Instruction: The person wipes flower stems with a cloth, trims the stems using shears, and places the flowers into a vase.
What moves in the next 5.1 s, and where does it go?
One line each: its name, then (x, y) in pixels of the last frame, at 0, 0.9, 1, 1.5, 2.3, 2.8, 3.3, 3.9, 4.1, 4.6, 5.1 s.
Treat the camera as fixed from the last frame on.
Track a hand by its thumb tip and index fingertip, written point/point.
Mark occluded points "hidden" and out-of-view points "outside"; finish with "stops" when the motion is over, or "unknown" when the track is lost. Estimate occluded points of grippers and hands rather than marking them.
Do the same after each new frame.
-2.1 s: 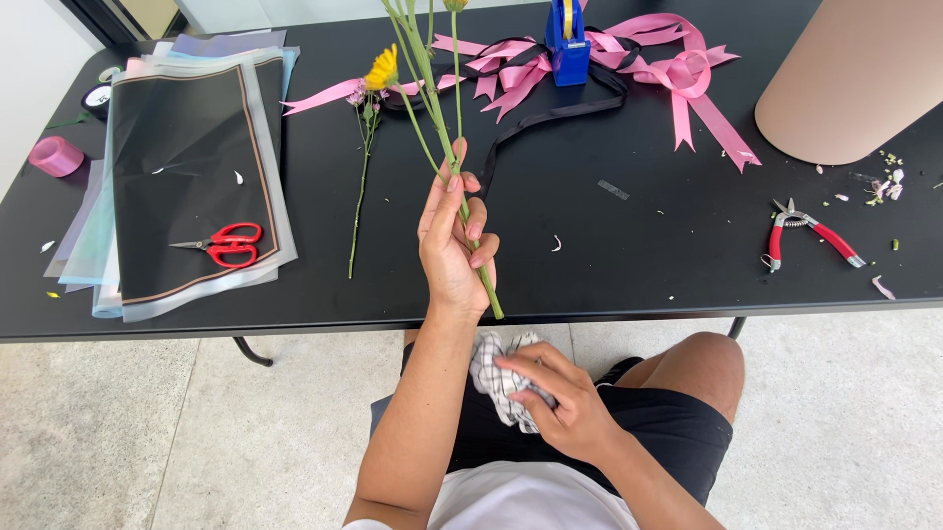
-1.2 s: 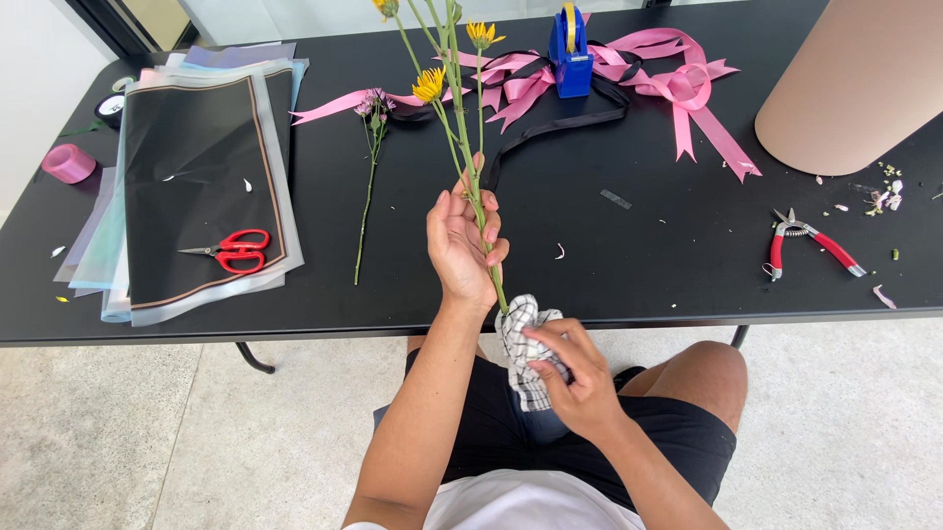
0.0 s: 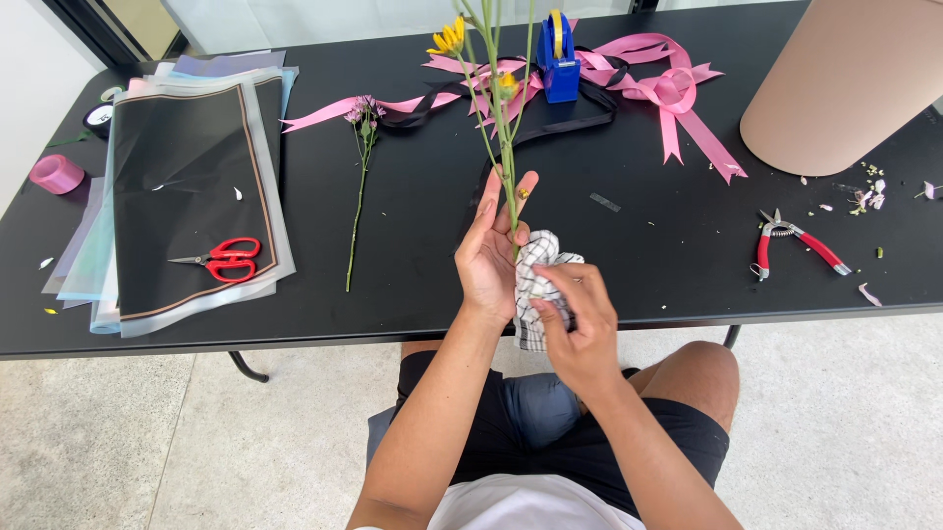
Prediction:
yellow chrysanthemum stem: (500, 118) (500, 111) (503, 117) (451, 100) (394, 109) (422, 124) (511, 160) (563, 172) (570, 166) (582, 162) (646, 181)
black and white checkered cloth: (541, 287) (534, 295) (524, 316) (550, 327) (490, 250) (482, 242) stops
red-handled pruning shears: (788, 240) (788, 240) (788, 240) (788, 240) (788, 240) (788, 240) (788, 240) (788, 240) (786, 231) (833, 285) (801, 328)
left hand: (489, 201)/(496, 168) (508, 208)/(493, 164) (507, 211)/(488, 167) (471, 189)/(453, 147) (416, 177)/(397, 145) (470, 209)/(436, 171) (595, 288)/(591, 246) (656, 290)/(654, 284) (662, 283)/(661, 279) (690, 233)/(690, 229) (755, 235)/(753, 230)
right hand: (539, 296)/(540, 267) (531, 306)/(527, 280) (530, 317)/(519, 294) (561, 330)/(550, 307) (485, 265)/(474, 234) (536, 265)/(505, 259) (598, 327)/(593, 312) (763, 259)/(851, 231) (757, 258)/(831, 234) (805, 303)/(825, 293) (755, 344)/(786, 316)

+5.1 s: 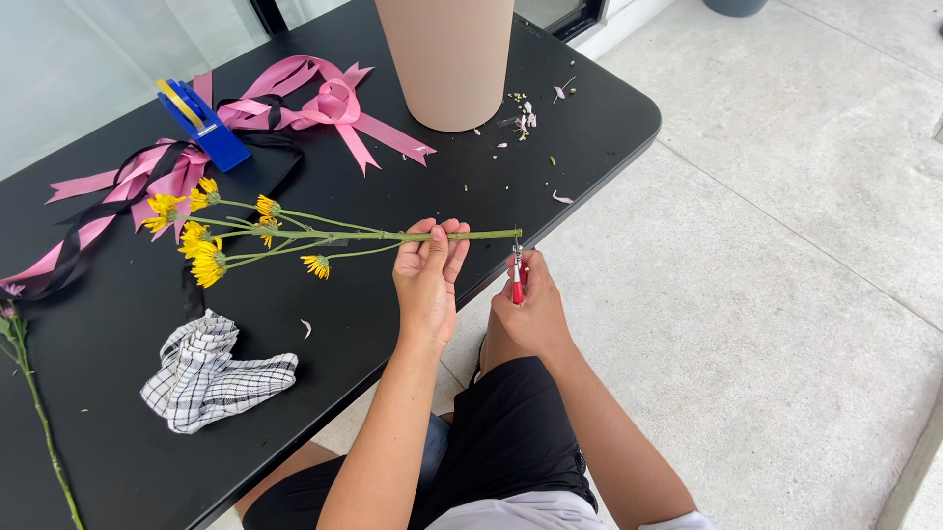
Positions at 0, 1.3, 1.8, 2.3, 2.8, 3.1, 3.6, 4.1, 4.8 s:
yellow chrysanthemum stem: (312, 236) (326, 179) (319, 172) (265, 137) (214, 214) (222, 240) (284, 267) (319, 251) (318, 246)
red-handled pruning shears: (519, 275) (499, 179) (499, 171) (461, 191) (454, 212) (438, 239) (438, 239) (438, 239) (467, 205)
left hand: (434, 228)/(434, 222) (434, 157)/(431, 154) (428, 157)/(425, 153) (397, 235)/(394, 213) (340, 343)/(342, 306) (334, 371)/(338, 332) (364, 396)/(378, 389) (344, 398)/(376, 393) (339, 394)/(375, 374)
right hand: (502, 305)/(510, 267) (498, 216)/(491, 221) (490, 199)/(489, 206) (460, 208)/(497, 167) (458, 211)/(490, 179) (430, 234)/(435, 202) (347, 379)/(333, 379) (356, 383)/(343, 374) (474, 221)/(489, 183)

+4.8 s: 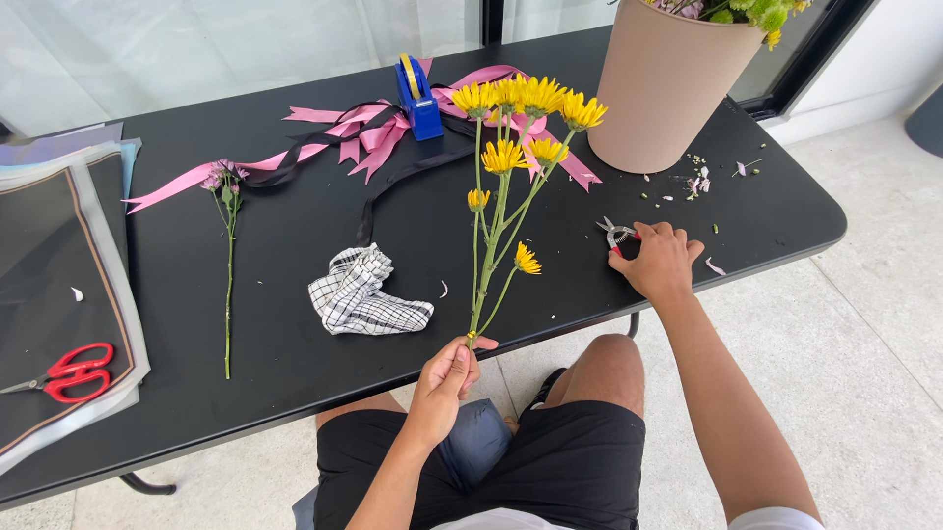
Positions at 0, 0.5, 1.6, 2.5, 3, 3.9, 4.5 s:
yellow chrysanthemum stem: (498, 221) (518, 228) (564, 241) (581, 228) (576, 222) (342, 212) (365, 206)
red-handled pruning shears: (619, 237) (656, 223) (622, 217) (639, 207) (625, 200) (540, 240) (544, 238)
small green stem clipping: hidden hidden hidden hidden (440, 262) (440, 262) (386, 302)
left hand: (467, 349)/(497, 346) (474, 350)/(505, 341) (500, 358)/(523, 343) (515, 332)/(535, 318) (519, 319)/(536, 310) (345, 332)/(368, 310) (359, 346)/(380, 326)
right hand: (613, 254)/(640, 226) (655, 249)/(683, 196) (623, 245)/(641, 194) (640, 226)/(654, 181) (627, 224)/(636, 190) (534, 255)/(539, 227) (401, 305)/(405, 308)

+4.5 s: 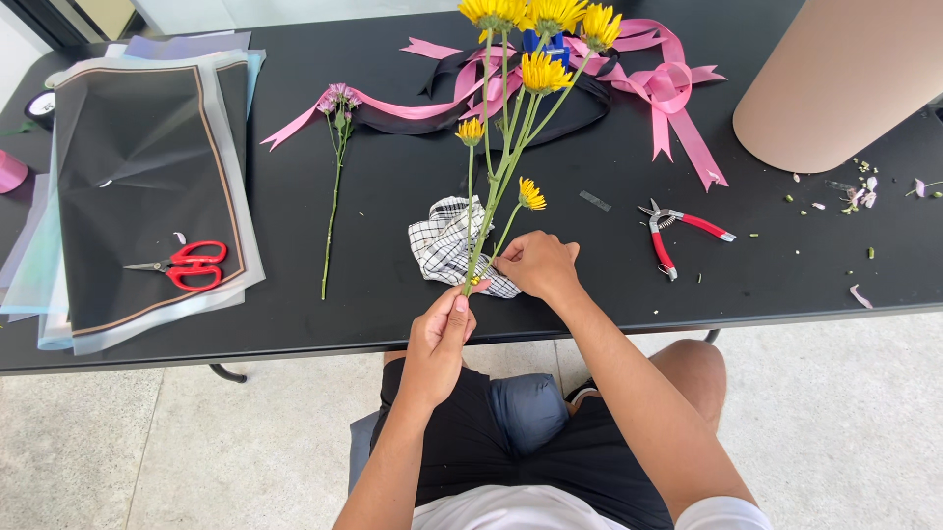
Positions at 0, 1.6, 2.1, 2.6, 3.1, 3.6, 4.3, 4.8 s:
yellow chrysanthemum stem: (505, 155) (320, 110) (332, 140) (344, 148) (327, 173) stops
small green stem clipping: (494, 261) hidden hidden (793, 213) (802, 231) stops
left hand: (464, 300)/(486, 284) (311, 227)/(325, 212) (317, 217)/(315, 210) (320, 219)/(319, 212) (431, 262)/(443, 250) (440, 273)/(446, 255) (441, 261)/(446, 246) (443, 271)/(445, 256)

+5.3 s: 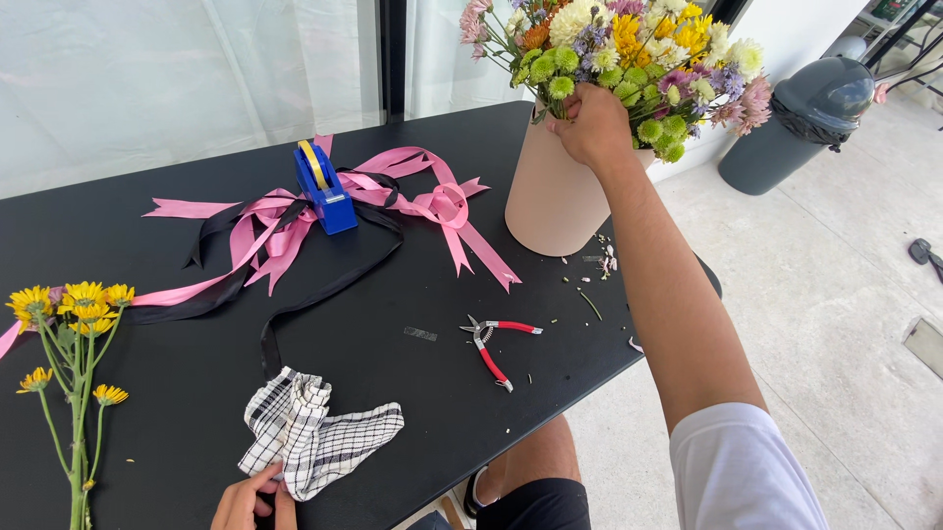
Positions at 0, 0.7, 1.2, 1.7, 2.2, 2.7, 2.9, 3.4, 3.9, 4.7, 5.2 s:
left hand: (285, 481)/(283, 461) (289, 479)/(285, 458) (516, 224)/(528, 219) (614, 123)/(592, 117) (591, 125)/(588, 90) (581, 121)/(560, 53) (581, 116)/(559, 44) (559, 105)/(546, 54) (555, 103)/(531, 55) (600, 123)/(586, 79) (590, 95)/(559, 73)
right hand: (548, 120)/(564, 109) (602, 67)/(598, 72) (614, 63)/(608, 64) (613, 63)/(606, 66) (632, 123)/(621, 127) (607, 125)/(599, 111) (606, 115)/(603, 112) (612, 89)/(617, 84) (636, 95)/(629, 103) (632, 80)/(626, 85) (643, 81)/(641, 85)

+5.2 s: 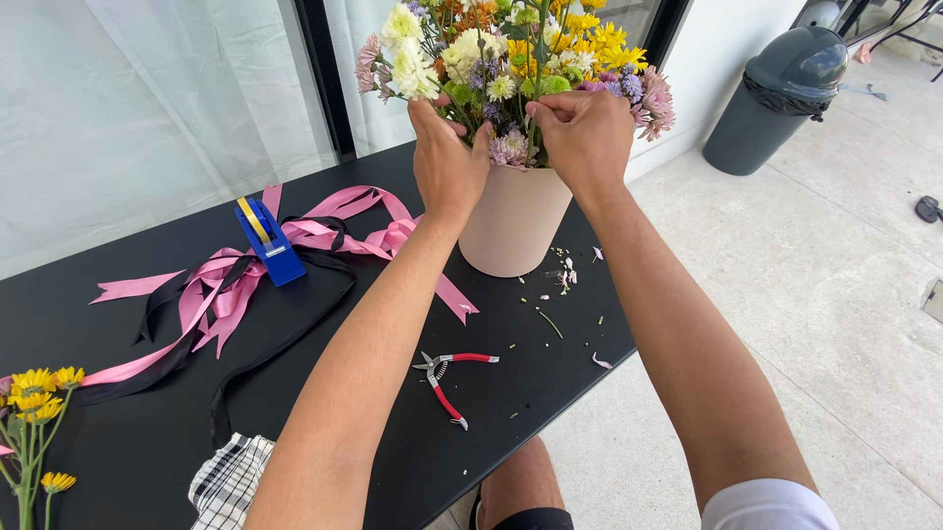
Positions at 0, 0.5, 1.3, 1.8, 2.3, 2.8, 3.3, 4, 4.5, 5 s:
black and white checkered cloth: (228, 480) (228, 480) (228, 480) (228, 480) (228, 480) (228, 480) (228, 480) (228, 480) (251, 496) (350, 529)
green button chrysanthemum stem: (538, 66) (529, 59) (554, 30) (593, 5) outside (316, 397) outside outside outside outside
left hand: (488, 123)/(449, 108) (490, 134)/(438, 102) (510, 108)/(464, 118) (496, 147)/(384, 101) (455, 131)/(321, 36) (321, 466)/(359, 406) outside outside outside outside
right hand: (532, 104)/(532, 108) (528, 112)/(523, 108) (543, 36)/(550, 32) outside outside (337, 424)/(320, 419) outside outside/(342, 511) (267, 526)/(260, 515) outside

